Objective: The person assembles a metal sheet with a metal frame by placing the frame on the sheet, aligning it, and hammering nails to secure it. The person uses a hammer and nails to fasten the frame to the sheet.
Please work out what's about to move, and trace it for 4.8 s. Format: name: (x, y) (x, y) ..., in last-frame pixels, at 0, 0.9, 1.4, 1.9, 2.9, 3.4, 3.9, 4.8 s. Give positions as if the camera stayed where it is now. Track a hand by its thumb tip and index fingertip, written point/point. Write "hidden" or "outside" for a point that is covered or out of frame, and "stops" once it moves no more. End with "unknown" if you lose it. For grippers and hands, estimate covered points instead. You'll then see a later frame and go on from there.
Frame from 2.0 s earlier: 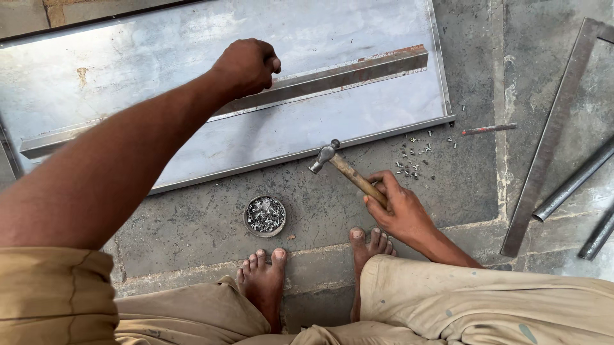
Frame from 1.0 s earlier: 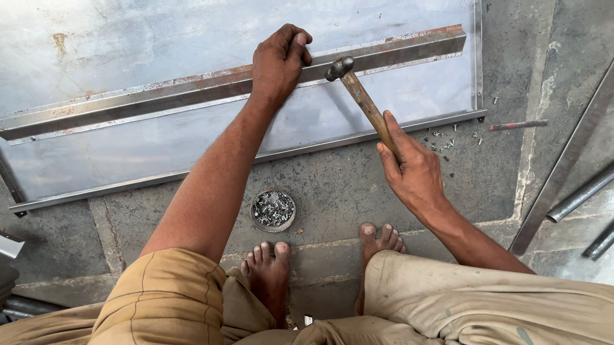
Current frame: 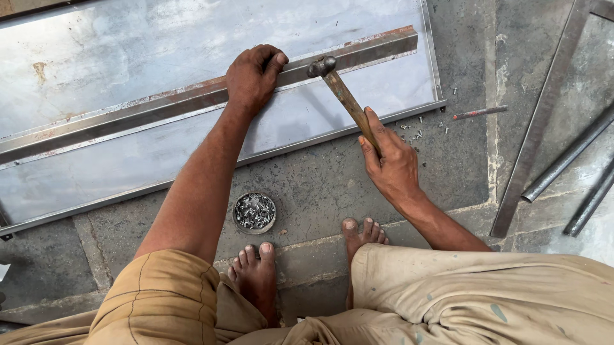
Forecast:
ball-peen hammer with wooden handle: (347, 101) (369, 96) (363, 98) (372, 97) (399, 88) (407, 90) (406, 87) (341, 102)
right hand: (360, 142)/(366, 109) (372, 137)/(384, 105) (374, 137)/(384, 105) (382, 135)/(394, 105) (402, 130)/(417, 103) (412, 127)/(428, 100) (403, 129)/(419, 100) (352, 141)/(359, 109)

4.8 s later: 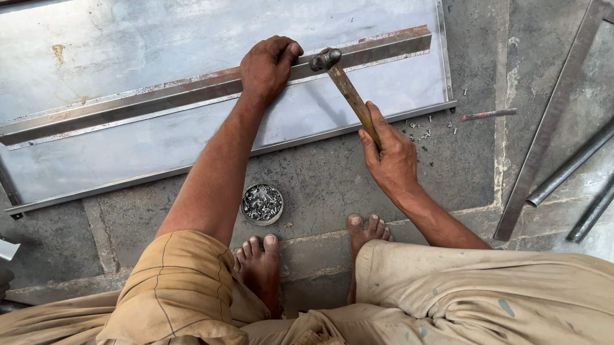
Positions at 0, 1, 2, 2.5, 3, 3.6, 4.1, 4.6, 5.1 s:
ball-peen hammer with wooden handle: (352, 98) (380, 117) (373, 102) (369, 92) (387, 99) (395, 99) (473, 49) (350, 114) (401, 83)
left hand: (298, 46)/(297, 54) (311, 84)/(311, 76) (280, 65)/(293, 53) (283, 65)/(295, 54) (316, 76)/(315, 64) (313, 76)/(310, 64) (301, 78)/(299, 58) (279, 80)/(290, 53) (296, 74)/(298, 62)
right hand: (360, 136)/(369, 105) (381, 155)/(391, 134) (566, 183)/(554, 156) (379, 154)/(388, 161) (385, 153)/(386, 163) (388, 152)/(389, 163) (451, 136)/(445, 142) (372, 149)/(383, 148) (404, 145)/(409, 160)

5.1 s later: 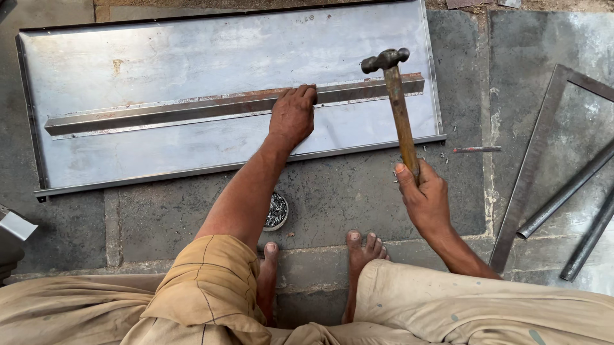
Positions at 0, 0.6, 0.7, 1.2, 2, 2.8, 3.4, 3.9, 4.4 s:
ball-peen hammer with wooden handle: (399, 110) (380, 140) (412, 102) (364, 146) (352, 180) (340, 227) stops
rectangular metal sheet panel with stiffening channel: (236, 96) (236, 96) (236, 96) (236, 96) (236, 96) (236, 96) (236, 96) (293, 89) (313, 80)
left hand: (310, 105)/(313, 95) (302, 104)/(306, 99) (302, 103)/(307, 98) (302, 102)/(305, 92) (303, 105)/(304, 101) (268, 112)/(272, 105) (209, 182)/(188, 178) (196, 181)/(183, 171) (243, 163)/(226, 155)
right hand: (402, 165)/(406, 180) (381, 176)/(388, 189) (415, 165)/(418, 180) (371, 178)/(381, 185) (363, 220)/(365, 230) (400, 189)/(402, 181) (394, 181)/(397, 174) (409, 148)/(414, 145) (369, 178)/(367, 171)

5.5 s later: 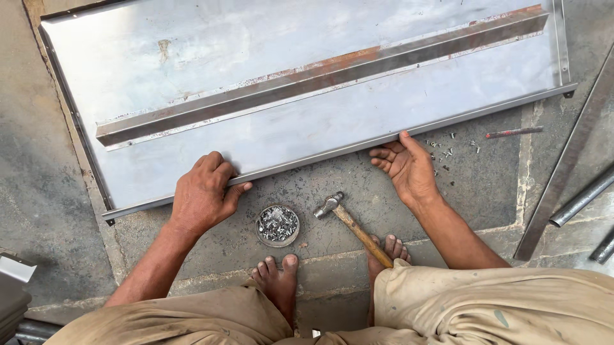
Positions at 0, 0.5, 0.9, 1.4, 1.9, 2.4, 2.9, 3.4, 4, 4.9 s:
ball-peen hammer with wooden handle: (357, 229) (357, 229) (355, 215) (381, 122) (350, 118) (338, 119) (356, 115) (380, 108) (396, 104) (410, 112)
left hand: (250, 187)/(230, 177) (235, 186)/(221, 173) (234, 105)/(236, 115) (290, 68)/(294, 80) (290, 66)/(296, 79) (293, 73)/(298, 67) (294, 77)/(295, 70) (305, 88)/(308, 82) (309, 96)/(312, 86) (305, 95)/(309, 92)
right hand: (404, 134)/(386, 139) (381, 155)/(380, 161) (366, 236)/(373, 220) (389, 164)/(398, 127) (369, 155)/(375, 120) (359, 155)/(361, 122) (378, 152)/(385, 119) (382, 148)/(395, 115) (396, 144)/(409, 114) (412, 147)/(425, 124)

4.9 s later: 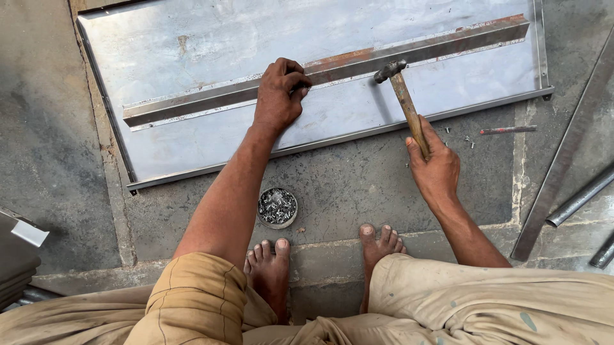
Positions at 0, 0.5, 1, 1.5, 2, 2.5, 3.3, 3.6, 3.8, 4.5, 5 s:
ball-peen hammer with wooden handle: (407, 107) (415, 110) (399, 106) (384, 103) (417, 71) (459, 99) (585, 185) (368, 108) outside (343, 227) (338, 224)
left hand: (309, 89)/(312, 86) (306, 87)/(310, 79) (285, 83)/(303, 69) (291, 80)/(303, 74) (318, 89)/(320, 80) (314, 86)/(310, 79) (292, 62)/(292, 68) (287, 54)/(288, 60) (285, 56)/(288, 62) (271, 20)/(268, 33) (181, 150)/(170, 140)
right hand: (410, 143)/(423, 122) (406, 168)/(415, 151) (545, 187)/(538, 152) (393, 156)/(402, 165) (418, 145)/(419, 154) outside (450, 156)/(444, 145) (389, 163)/(400, 171) (568, 170)/(528, 147) (365, 241)/(370, 239) (426, 150)/(430, 146)

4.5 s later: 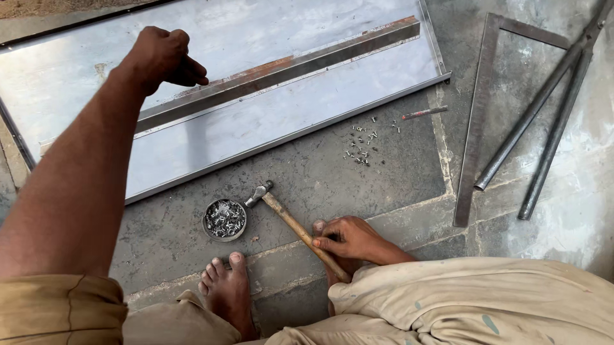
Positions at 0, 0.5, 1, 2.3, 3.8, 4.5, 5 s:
ball-peen hammer with wooden handle: (296, 228) (290, 227) (290, 227) (294, 225) (248, 127) (274, 122) (248, 128)
rectangular metal sheet panel with stiffening channel: (228, 81) (228, 81) (257, 65) (269, 42) (282, 49) (283, 53) (284, 56)
small metal rivet: hidden hidden (347, 142) (127, 152) stops
left hand: (184, 38)/(186, 52) (111, 179)/(98, 171) (123, 211)/(122, 202) (167, 199)/(152, 194) (187, 207)/(174, 201) (191, 206)/(171, 202) (165, 137)/(168, 136)
right hand: (317, 237)/(324, 235) (360, 142)/(362, 139) (358, 143)/(362, 142) (295, 225)/(303, 210) (273, 161)/(267, 128) (292, 156)/(292, 127) (274, 156)/(267, 125)

